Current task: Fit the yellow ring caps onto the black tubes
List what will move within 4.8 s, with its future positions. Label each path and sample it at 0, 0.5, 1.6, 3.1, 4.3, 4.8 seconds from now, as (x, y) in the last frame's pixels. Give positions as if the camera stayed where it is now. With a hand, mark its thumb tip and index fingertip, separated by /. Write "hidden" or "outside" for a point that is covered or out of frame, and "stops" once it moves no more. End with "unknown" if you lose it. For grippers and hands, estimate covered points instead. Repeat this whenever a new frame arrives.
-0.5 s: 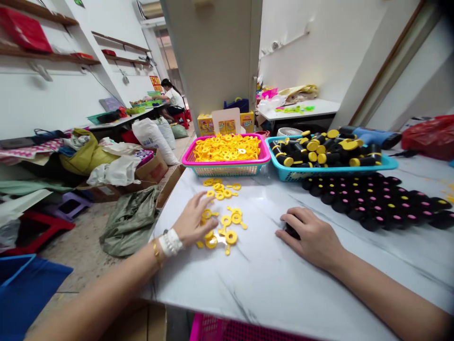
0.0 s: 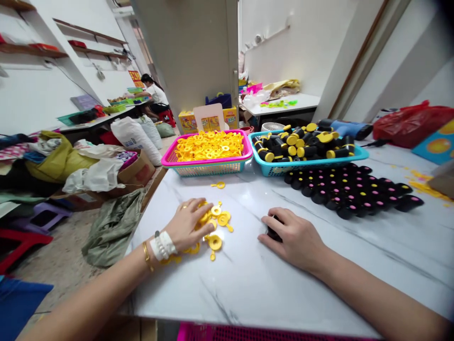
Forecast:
pile of yellow ring caps: (207, 227) (205, 236) (195, 237) stops
black tube: hidden hidden (276, 232) (289, 299) (286, 306) outside
yellow ring cap: hidden hidden (316, 274) (299, 294) (292, 299) outside
left hand: (211, 224)/(214, 204) (227, 208)/(233, 206) (285, 247)/(272, 218) (291, 312)/(286, 298) (295, 322)/(293, 306) (227, 265)/(225, 252)
right hand: (264, 233)/(265, 224) (262, 235)/(264, 223) (330, 291)/(331, 294) (281, 293)/(293, 293) (285, 298)/(292, 300) (282, 302)/(292, 317)

